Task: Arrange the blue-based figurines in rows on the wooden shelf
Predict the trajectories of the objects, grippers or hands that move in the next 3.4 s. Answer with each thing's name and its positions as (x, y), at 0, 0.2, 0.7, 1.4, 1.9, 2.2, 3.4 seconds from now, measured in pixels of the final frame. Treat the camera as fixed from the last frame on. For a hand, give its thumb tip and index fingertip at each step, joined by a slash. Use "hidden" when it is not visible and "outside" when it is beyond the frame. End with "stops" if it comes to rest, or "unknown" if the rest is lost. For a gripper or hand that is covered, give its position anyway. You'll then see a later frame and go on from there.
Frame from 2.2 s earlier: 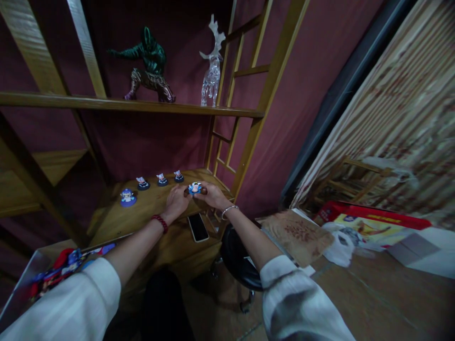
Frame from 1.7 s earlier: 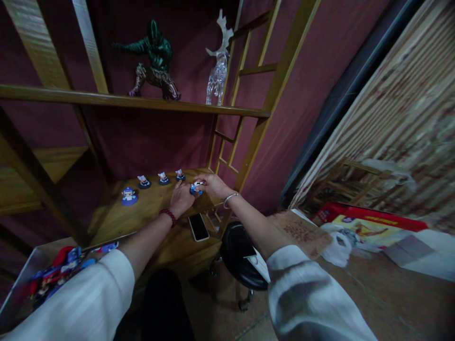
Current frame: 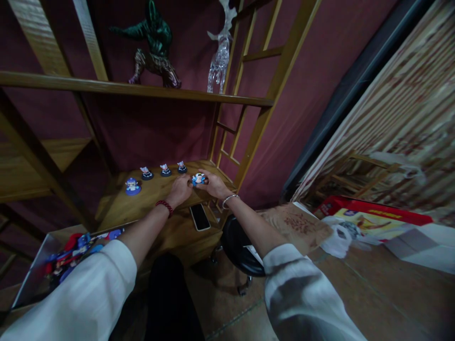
white figurine with light blue base: (199, 179) (199, 177) (201, 166) (199, 163) (199, 164) (199, 164) (188, 164)
left hand: (191, 184)/(195, 181) (190, 183)/(194, 180) (199, 183)/(197, 173) (202, 180)/(198, 171) (202, 180)/(199, 173) (203, 180)/(199, 173) (200, 185)/(199, 184)
right hand: (197, 187)/(197, 171) (197, 184)/(197, 171) (198, 172)/(199, 164) (197, 169)/(199, 160) (197, 170)/(197, 159) (197, 169)/(198, 157) (188, 190)/(187, 184)

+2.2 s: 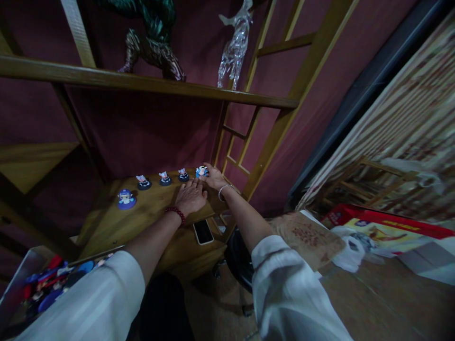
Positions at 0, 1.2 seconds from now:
white figurine with light blue base: (202, 172) (191, 177)
left hand: (206, 192)/(202, 182) (204, 198)/(202, 195)
right hand: (199, 178)/(201, 164) (191, 210)/(189, 202)

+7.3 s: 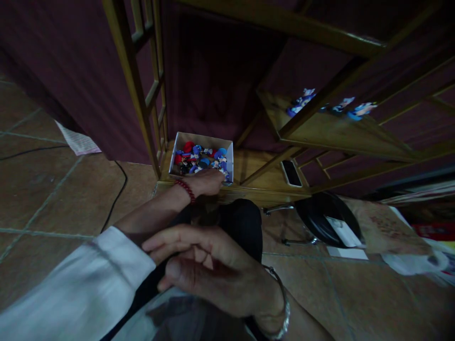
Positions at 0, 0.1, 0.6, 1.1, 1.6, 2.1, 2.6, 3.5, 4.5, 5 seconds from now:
left hand: (223, 185)/(220, 188) (206, 176)/(206, 179) (196, 173)/(195, 171) (195, 171)/(198, 167) (196, 170)/(199, 167) (200, 170)/(200, 164) (201, 171)/(201, 164) (197, 171)/(199, 166) unknown
right hand: (165, 269)/(140, 252) (186, 225)/(166, 220) (215, 171)/(209, 168) (207, 174)/(205, 167) (206, 163)/(204, 156) (206, 160)/(206, 158) (213, 167)/(210, 166) (207, 162)/(204, 158) (203, 158)/(200, 156) (204, 156)/(199, 154)

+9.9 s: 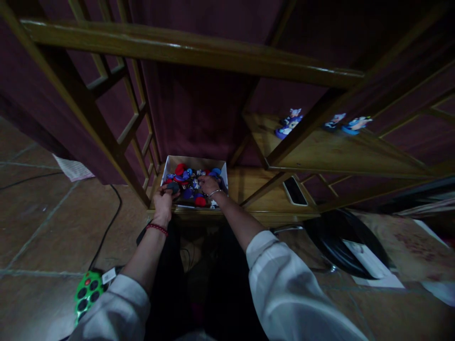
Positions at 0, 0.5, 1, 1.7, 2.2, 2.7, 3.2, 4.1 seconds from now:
figurine with dark round base: (172, 189) (172, 189) (170, 188) (172, 189) (177, 190) (182, 190) (182, 192) hidden
left hand: (171, 191)/(170, 187) (172, 190)/(170, 187) (168, 189)/(168, 185) (170, 188)/(169, 186) (176, 191)/(176, 187) (180, 193)/(180, 188) (181, 194)/(180, 187) (193, 198)/(194, 192)
right hand: (201, 185)/(197, 181) (198, 189)/(200, 179) (196, 183)/(196, 176) (187, 189)/(183, 187) (186, 187)/(183, 183) (193, 183)/(188, 181) (208, 188)/(203, 185) (200, 200)/(199, 195)

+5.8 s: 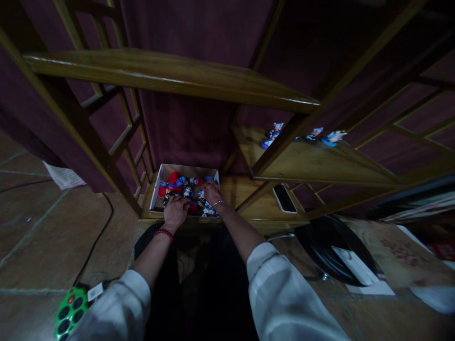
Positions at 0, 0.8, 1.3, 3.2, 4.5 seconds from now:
white figurine with purple-blue base: hidden (201, 197) (192, 197) (183, 194) (196, 194)
left hand: (187, 206)/(190, 202) (189, 201)/(190, 198) (187, 202)/(190, 190) (182, 197)/(179, 188) (196, 199)/(194, 191)
right hand: (204, 190)/(199, 190) (202, 194)/(198, 193) (195, 196)/(191, 200) (194, 190)/(196, 184) (201, 193)/(202, 184)

